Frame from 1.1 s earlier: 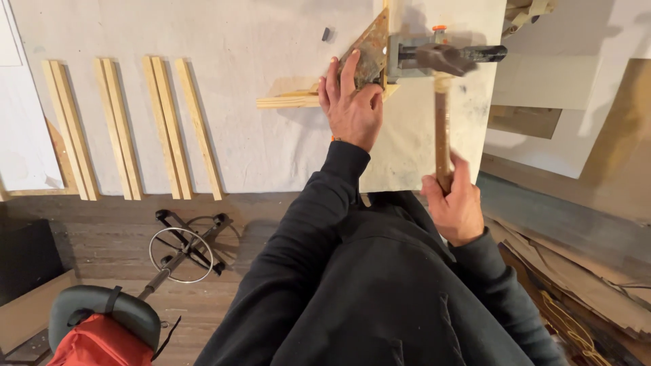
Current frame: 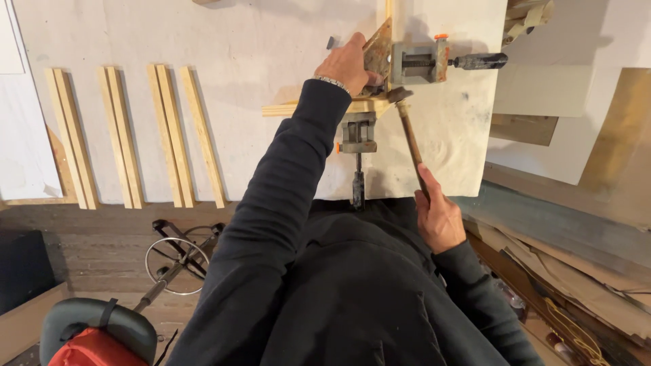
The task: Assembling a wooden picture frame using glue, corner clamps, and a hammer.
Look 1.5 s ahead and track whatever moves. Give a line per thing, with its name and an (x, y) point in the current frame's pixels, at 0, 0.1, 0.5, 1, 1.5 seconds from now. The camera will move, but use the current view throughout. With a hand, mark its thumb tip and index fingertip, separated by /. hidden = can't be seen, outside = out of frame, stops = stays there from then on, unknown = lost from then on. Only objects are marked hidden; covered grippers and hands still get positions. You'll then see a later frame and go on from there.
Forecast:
wooden-handled hammer: (412, 142) (419, 140) (424, 135) (438, 131) (432, 149)
right hand: (419, 194)/(425, 164) (423, 197)/(432, 168) (426, 192)/(437, 165) (434, 196)/(449, 174) (432, 202)/(443, 176)

